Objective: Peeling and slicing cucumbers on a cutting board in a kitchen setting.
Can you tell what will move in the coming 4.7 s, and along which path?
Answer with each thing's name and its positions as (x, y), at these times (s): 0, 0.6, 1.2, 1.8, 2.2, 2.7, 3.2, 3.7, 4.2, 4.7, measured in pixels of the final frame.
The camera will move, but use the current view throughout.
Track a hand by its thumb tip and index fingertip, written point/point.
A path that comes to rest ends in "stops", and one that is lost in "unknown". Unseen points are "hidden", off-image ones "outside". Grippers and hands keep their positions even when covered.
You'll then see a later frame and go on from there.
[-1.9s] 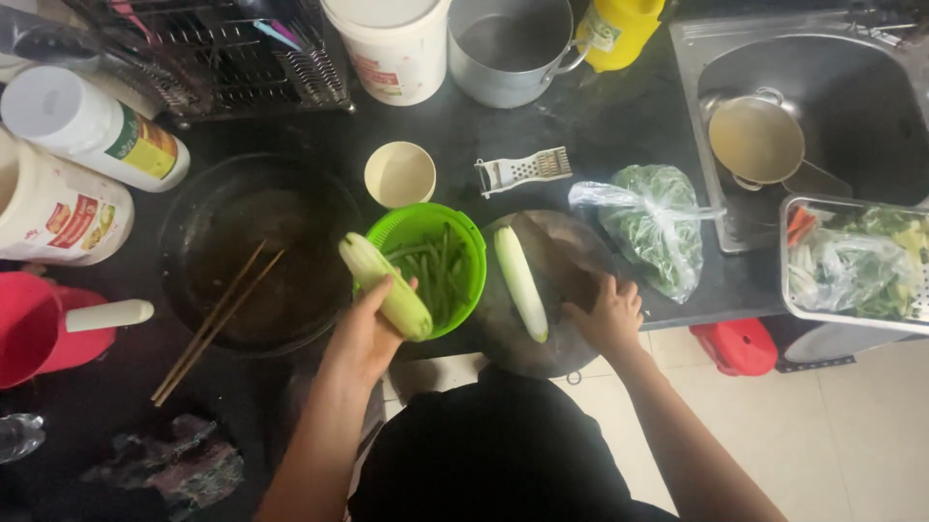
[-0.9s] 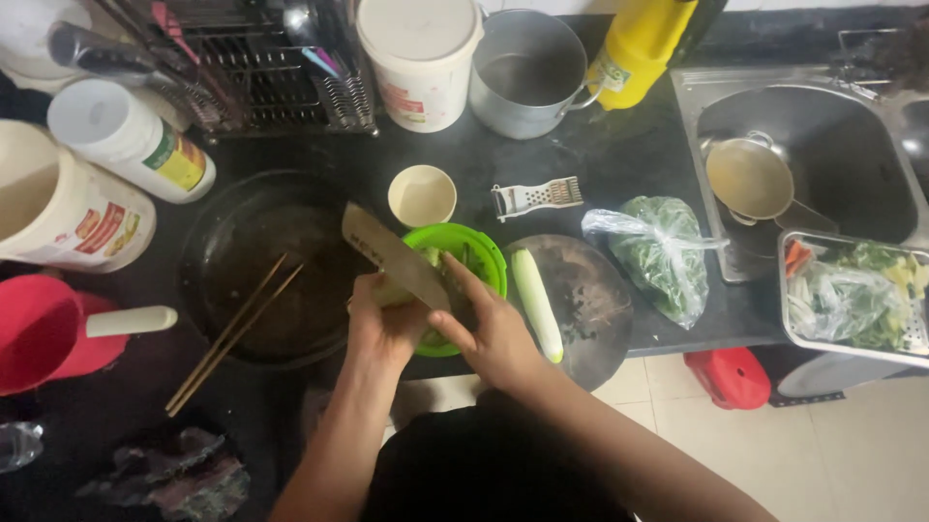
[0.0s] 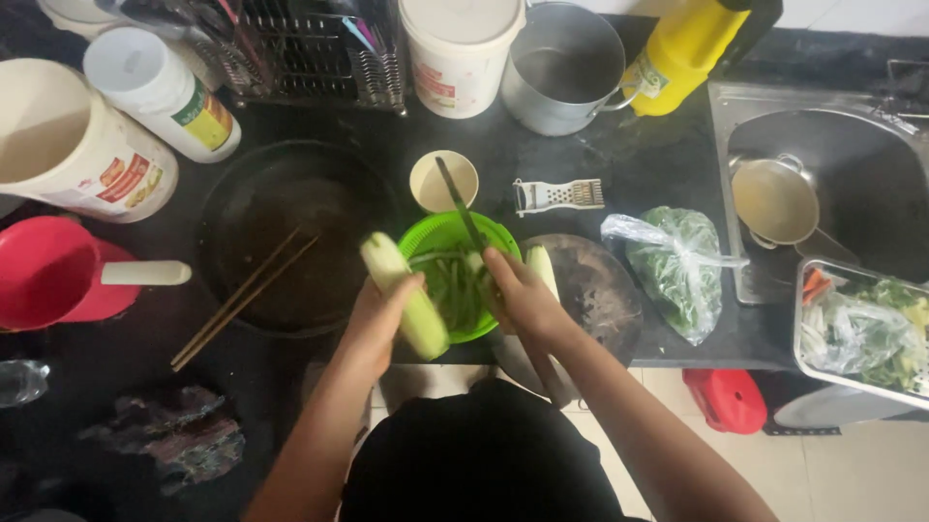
light green peeled cucumber: (405, 296) (414, 298) (424, 309) (417, 283) (416, 281) (417, 303) (449, 313) (572, 311) (587, 296) (587, 296)
whitish peeled cucumber: (541, 271) (541, 271) (541, 271) (541, 271) (541, 271) (541, 271) (541, 271) (541, 271) (592, 296) (622, 318)
large knife with wooden handle: (483, 249) (417, 277) (480, 282) (411, 288) (408, 291) (472, 268) (550, 315) (622, 368) (607, 307) (621, 303)
left hand: (413, 275)/(414, 268) (441, 308)/(415, 271) (425, 326)/(405, 290) (429, 305)/(408, 277) (429, 304)/(416, 280) (434, 316)/(418, 288) (477, 314)/(460, 286) (589, 303)/(585, 299) (558, 300)/(531, 273) (569, 305)/(569, 303)
right hand: (492, 256)/(477, 261) (439, 318)/(447, 261) (457, 256)/(452, 246) (446, 332)/(448, 271) (431, 335)/(440, 267) (478, 263)/(473, 247) (542, 251)/(522, 267) (597, 327)/(614, 309) (581, 324)/(621, 304) (603, 312)/(627, 305)

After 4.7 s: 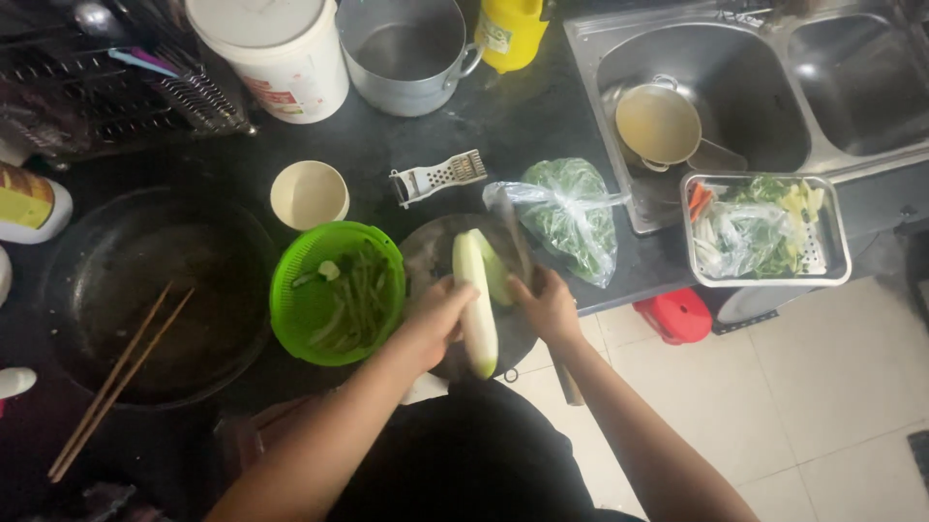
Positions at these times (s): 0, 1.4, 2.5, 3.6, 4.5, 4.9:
whitish peeled cucumber: (475, 303) (169, 361) (201, 353) (296, 369) (803, 479) (924, 435)
large knife with wooden handle: (528, 268) (370, 281) (337, 286) (439, 274) (499, 276) (499, 276)
left hand: (472, 287)/(476, 283) (279, 286)/(274, 281) (239, 306)/(256, 301) (322, 340)/(314, 331) (603, 360)/(588, 335) (682, 328)/(667, 328)
right hand: (512, 282)/(536, 267) (369, 273)/(358, 263) (335, 279)/(335, 256) (454, 316)/(462, 264) (675, 419)/(678, 404) (755, 409)/(749, 395)

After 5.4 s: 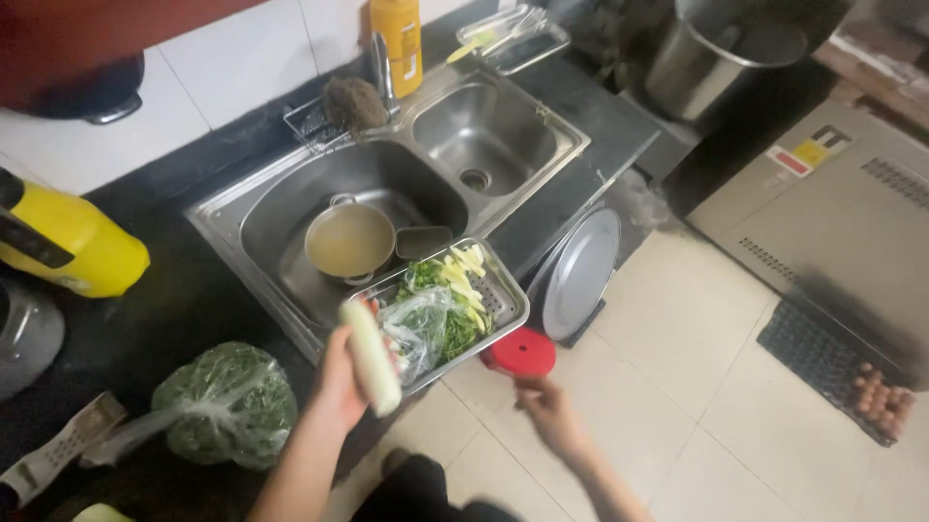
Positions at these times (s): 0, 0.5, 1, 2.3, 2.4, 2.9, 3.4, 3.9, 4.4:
whitish peeled cucumber: (370, 357) (348, 243) (347, 205) (333, 159) (316, 152) (336, 175) (349, 173) (324, 197) (339, 228)
metal faucet handle: (395, 112) (395, 112) (395, 112) (395, 112) (395, 112) (395, 112) (395, 112) (329, 102) (322, 121)
left hand: (344, 335)/(374, 336) (320, 220)/(347, 220) (319, 188)/(342, 187) (339, 152)/(320, 164) (320, 147)/(303, 158) (327, 154)/(318, 168) (293, 159)/(318, 155) (304, 180)/(315, 205) (338, 242)/(321, 229)
right hand: (522, 394)/(518, 381) (460, 220)/(455, 217) (352, 119)/(350, 123) (318, 155)/(316, 168) (314, 150)/(315, 166) (342, 149)/(350, 174) (368, 173)/(362, 176) (342, 129)/(338, 127) (356, 143)/(346, 142)

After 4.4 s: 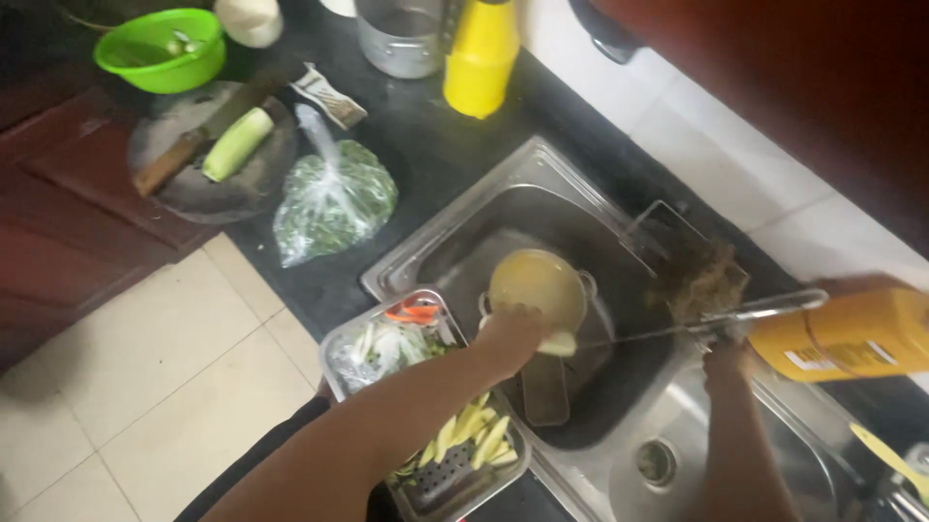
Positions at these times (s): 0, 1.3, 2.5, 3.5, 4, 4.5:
light green peeled cucumber: (238, 144) (238, 144) (382, 210) (649, 396) (632, 398) (643, 379)
whitish peeled cucumber: (549, 341) (231, 108) (200, 161) stops
metal faucet handle: (721, 336) (737, 333) (737, 333) (761, 379) (769, 363) (769, 363)
left hand: (525, 338)/(546, 321) (238, 141)/(225, 86) (388, 213)/(378, 169) (675, 381)/(661, 386) (673, 377)/(652, 381) (655, 360)/(650, 372)
right hand: (712, 373)/(714, 360) (529, 361)/(570, 363) (613, 399)/(611, 390) (734, 382)/(739, 372) (667, 347)/(647, 338) (671, 364)/(663, 354)

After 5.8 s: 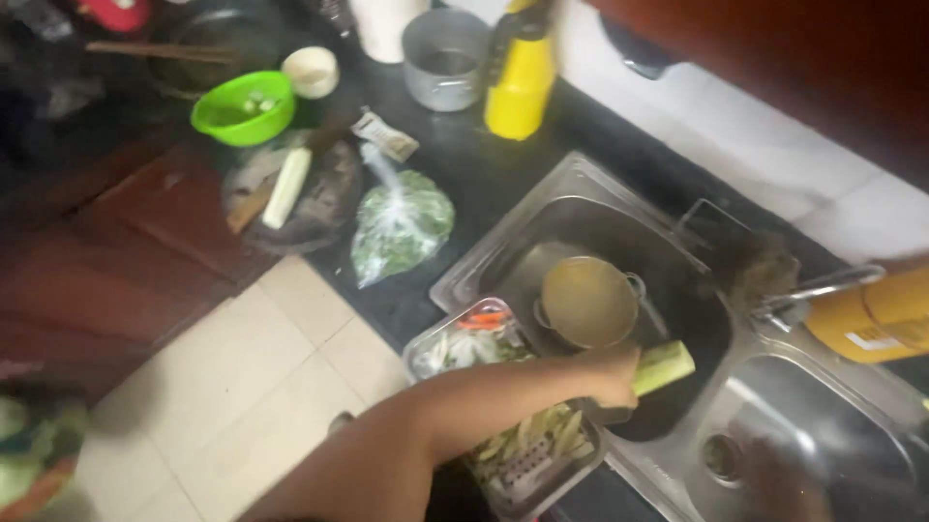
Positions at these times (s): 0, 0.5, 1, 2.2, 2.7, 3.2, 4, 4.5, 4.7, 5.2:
light green peeled cucumber: (656, 368) (352, 317) (41, 288) (218, 76) (235, 91) (242, 110) (279, 132) (300, 138) stops
whitish peeled cucumber: (286, 187) (286, 187) (286, 187) (286, 187) (325, 175) (351, 162) (320, 146) stops
large knife with wooden handle: (279, 177) (279, 177) (279, 177) (279, 177) (279, 177) (279, 177) (311, 176) (319, 175) (312, 174) (306, 186)
green plastic colander: (244, 107) (244, 107) (244, 107) (435, 103) (448, 104) stops
left hand: (631, 406)/(629, 363) (362, 339)/(372, 321) (55, 282)/(76, 286) (220, 80)/(228, 90) (229, 93)/(243, 102) (235, 114)/(250, 119) (271, 137)/(290, 131) (295, 139)/(302, 131) (293, 130)/(302, 126) (296, 132)/(312, 121)

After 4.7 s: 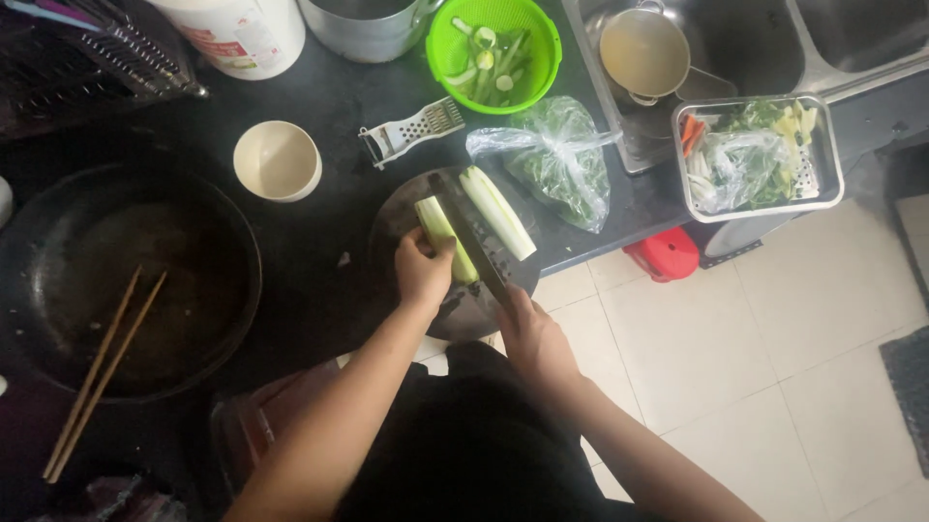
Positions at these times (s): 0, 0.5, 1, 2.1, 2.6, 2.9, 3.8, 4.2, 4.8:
light green peeled cucumber: (447, 239) (445, 238) (439, 236) (430, 257) (426, 260) (426, 261) (425, 255) (423, 261) (426, 263)
large knife with wooden handle: (478, 249) (481, 263) (465, 250) (495, 276) (473, 277) (470, 276) stops
left hand: (454, 239)/(429, 231) (452, 237)/(422, 219) (450, 239)/(418, 219) (433, 260)/(423, 247) (425, 262)/(416, 245) (423, 263)/(410, 246) (424, 258)/(406, 244) (418, 263)/(385, 233) (420, 265)/(394, 229)
right hand: (503, 313)/(509, 289) (506, 325)/(513, 303) (482, 306)/(492, 288) (508, 331)/(517, 314) (496, 327)/(505, 317) (495, 327)/(500, 314) (487, 326)/(494, 308) (489, 315)/(498, 309) (486, 308)/(500, 300)

